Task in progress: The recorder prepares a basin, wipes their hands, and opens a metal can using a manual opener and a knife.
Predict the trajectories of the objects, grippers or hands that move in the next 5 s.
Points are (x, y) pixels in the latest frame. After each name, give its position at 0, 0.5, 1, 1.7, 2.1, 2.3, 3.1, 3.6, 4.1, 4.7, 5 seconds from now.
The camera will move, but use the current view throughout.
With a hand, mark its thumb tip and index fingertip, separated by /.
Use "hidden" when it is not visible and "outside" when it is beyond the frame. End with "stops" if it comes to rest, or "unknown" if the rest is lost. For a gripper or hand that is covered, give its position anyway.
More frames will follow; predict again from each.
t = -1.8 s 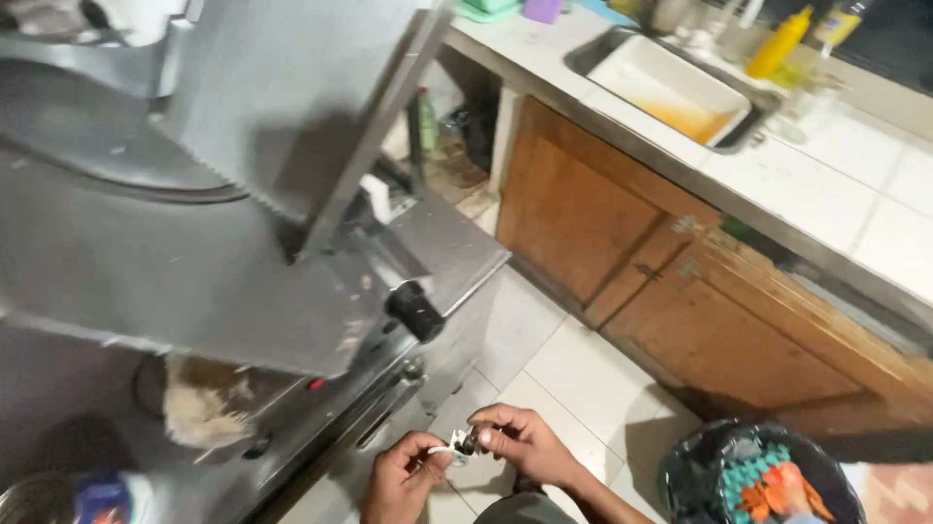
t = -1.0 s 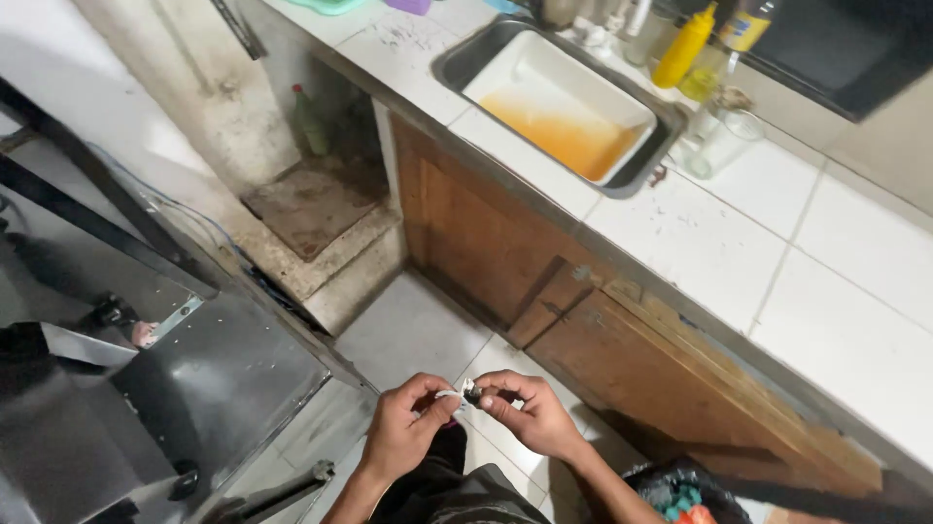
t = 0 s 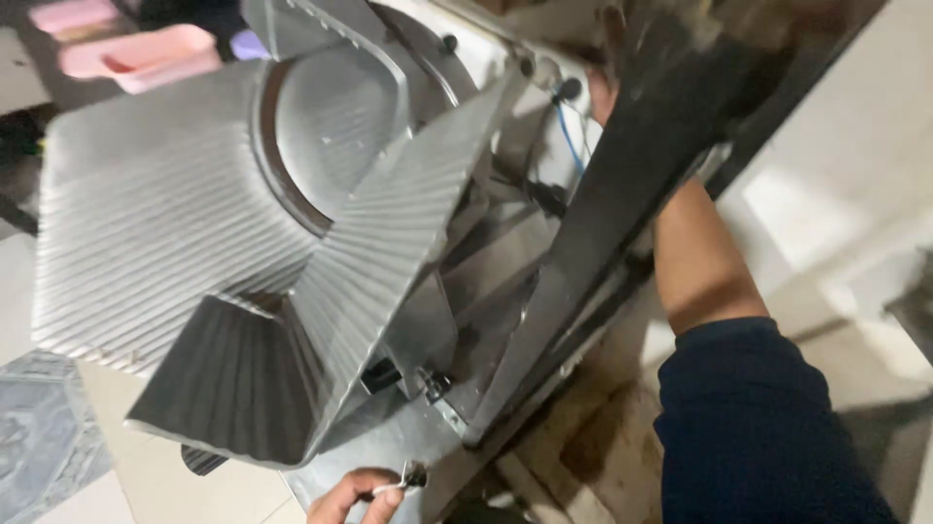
small white and metal can opener: (407, 477) (379, 496) outside outside outside outside outside (123, 217) (172, 221) (166, 198) (177, 198)
red-handled knife: (169, 184) (169, 184) (169, 184) (169, 184) (169, 184) (169, 184) (169, 184) (180, 179) (178, 136) (179, 127) (179, 127)
left hand: (396, 485)/(389, 480) (371, 514)/(366, 513) outside outside outside outside outside (130, 198)/(145, 193) (124, 136)/(137, 140) (125, 164)/(168, 124) (144, 177)/(188, 139)
right hand: (590, 77)/(595, 53) (642, 268)/(631, 249) unknown

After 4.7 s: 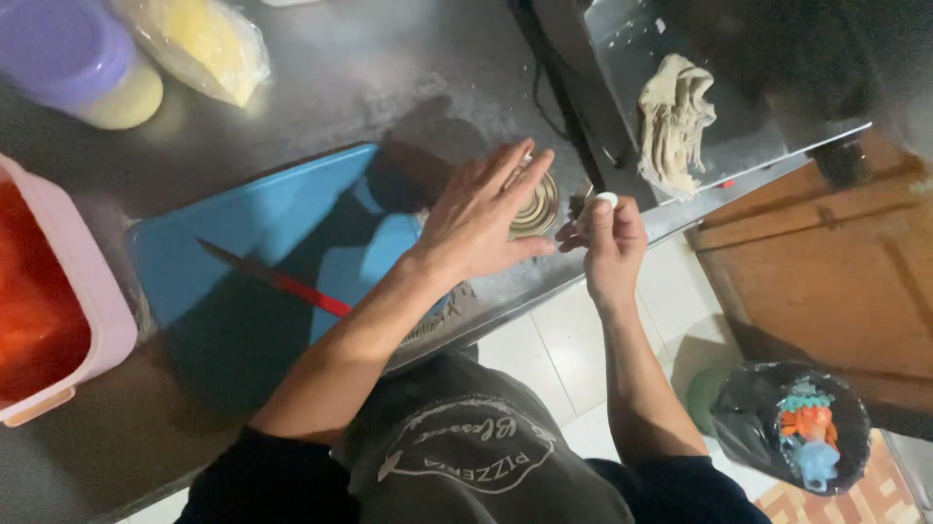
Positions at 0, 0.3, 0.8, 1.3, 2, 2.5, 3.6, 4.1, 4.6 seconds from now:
small white and metal can opener: (595, 204) (579, 200) (582, 204) (574, 198) (565, 216) (573, 201) (568, 199) (560, 196) (584, 214)
left hand: (543, 244)/(538, 146) (545, 235)/(541, 140) (547, 238)/(536, 142) (549, 240)/(537, 146) (569, 184)/(563, 183) (538, 234)/(547, 151) (533, 213)/(537, 126) (533, 203)/(535, 132) (523, 228)/(531, 140)
right hand: (608, 201)/(594, 208) (586, 199)/(577, 201) (579, 200)/(574, 195) (584, 197)/(580, 195) (587, 188)/(570, 198) (580, 192)/(576, 200) (584, 182)/(585, 200) (571, 170)/(575, 179) (606, 202)/(589, 210)

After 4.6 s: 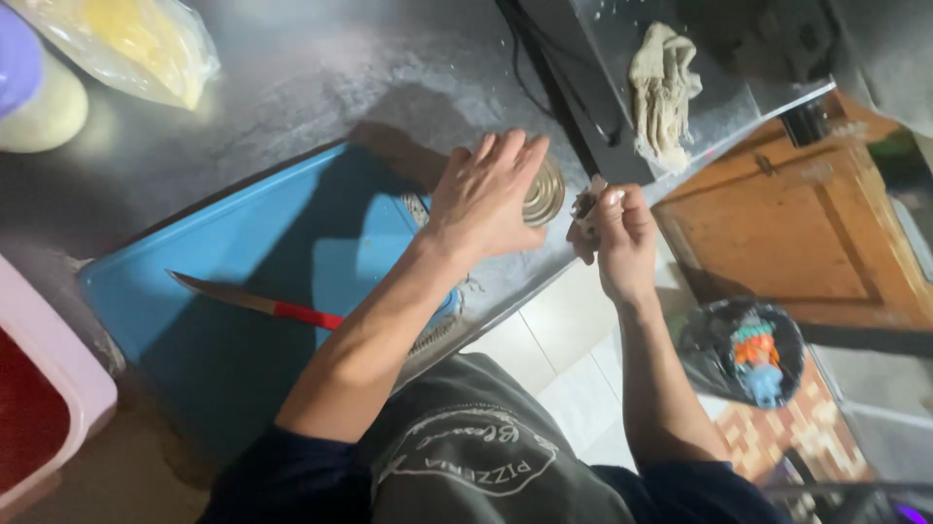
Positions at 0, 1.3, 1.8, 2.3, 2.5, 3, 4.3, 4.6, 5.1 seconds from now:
small white and metal can opener: (590, 207) (583, 187) (581, 191) (576, 188) (579, 191) (571, 199) (578, 189) (575, 190) (591, 162)
metal can with blue label: (528, 194) (543, 201) (536, 202) (529, 197) (531, 199) (531, 207) (541, 202) (540, 202) (550, 193)
left hand: (531, 227)/(535, 137) (550, 226)/(556, 160) (545, 223)/(556, 147) (551, 218)/(554, 140) (552, 223)/(554, 143) (555, 224)/(549, 149) (543, 231)/(560, 145) (551, 226)/(558, 143) (546, 234)/(566, 151)
right hand: (612, 193)/(594, 201) (586, 185)/(582, 188) (592, 187)/(589, 191) (591, 170)/(589, 184) (588, 175)/(584, 191) (584, 169)/(580, 187) (588, 190)/(588, 200) (589, 174)/(590, 184) (590, 165)/(587, 178)

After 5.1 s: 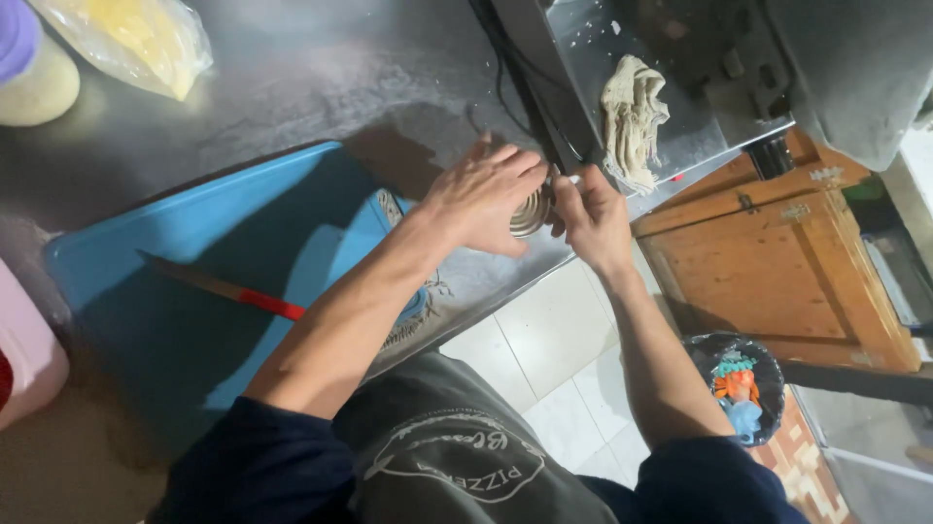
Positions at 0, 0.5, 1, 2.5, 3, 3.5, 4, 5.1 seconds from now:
small white and metal can opener: (561, 182) (561, 195) (559, 186) (547, 200) (547, 197) (550, 212) (547, 215) (565, 203)
left hand: (515, 248)/(536, 170) (523, 241)/(544, 158) (525, 238)/(547, 146) (508, 258)/(548, 158) (508, 252)/(544, 157) (510, 244)/(540, 150) (527, 243)/(536, 154) (518, 242)/(561, 149)
right hand: (559, 184)/(557, 197) (571, 192)/(567, 198) (564, 177)/(564, 184) (548, 190)/(549, 188) (550, 186)/(548, 189) (554, 207)/(562, 203) (561, 195)/(559, 201) (566, 205)/(574, 202)

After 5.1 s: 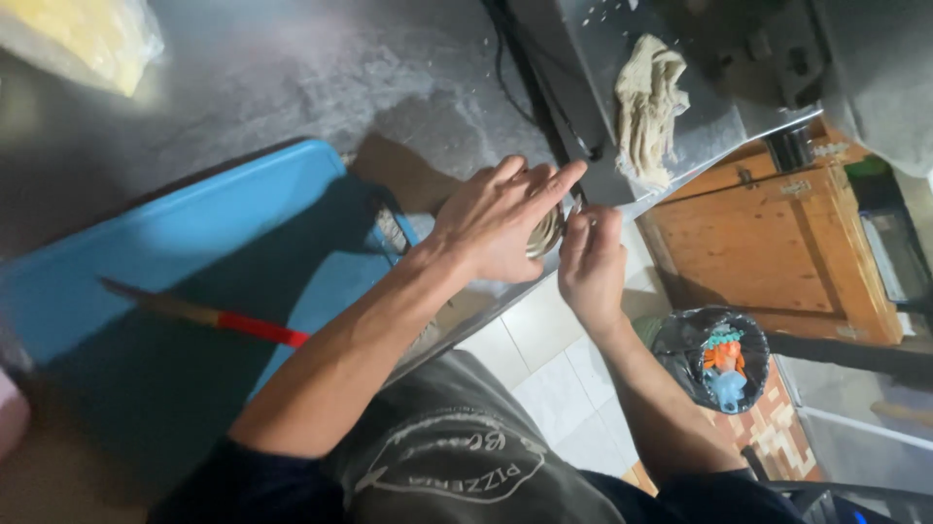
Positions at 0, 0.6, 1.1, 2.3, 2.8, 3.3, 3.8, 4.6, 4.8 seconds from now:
small white and metal can opener: (574, 214) (556, 199) (558, 211) (559, 218) (570, 218) (587, 224) (562, 206) (554, 222) (561, 223)
metal can with blue label: (534, 227) (516, 233) (524, 236) (526, 232) (523, 229) (526, 220) (520, 227) stops
left hand: (524, 258)/(573, 159) (540, 260)/(546, 165) (515, 268)/(570, 162) (527, 257)/(555, 164) (542, 255)/(538, 148) (536, 273)/(540, 144) (517, 268)/(555, 165) (516, 258)/(546, 166) (516, 259)/(546, 163)
right hand: (576, 217)/(583, 212) (564, 197)/(563, 200) (566, 203)/(563, 212) (572, 202)/(571, 210) (588, 201)/(567, 213) (608, 210)/(585, 216) (561, 205)/(560, 206) (566, 208)/(566, 214) (561, 219)/(568, 219)

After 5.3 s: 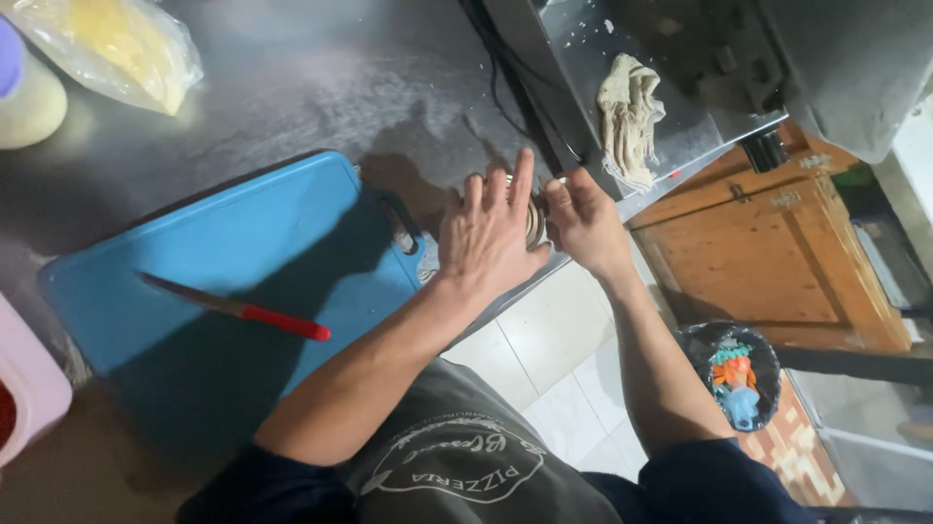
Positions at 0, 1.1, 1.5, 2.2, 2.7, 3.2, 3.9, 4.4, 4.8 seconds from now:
small white and metal can opener: (548, 194) (556, 197) (549, 219) (549, 197) (546, 201) (545, 215) (549, 195) stops
left hand: (538, 252)/(523, 150) (513, 252)/(546, 161) (511, 257)/(542, 166) (511, 254)/(541, 145) (512, 249)/(545, 160) (507, 245)/(538, 155) (510, 261)/(542, 152) (507, 249)/(544, 158) (509, 247)/(545, 157)
right hand: (556, 183)/(552, 199) (556, 205)/(566, 195) (557, 213)/(560, 217) (552, 186)/(553, 196) (555, 190)/(550, 199) (553, 205)/(559, 208) (551, 187)/(548, 189) (557, 199)/(553, 206) (559, 189)/(553, 201)

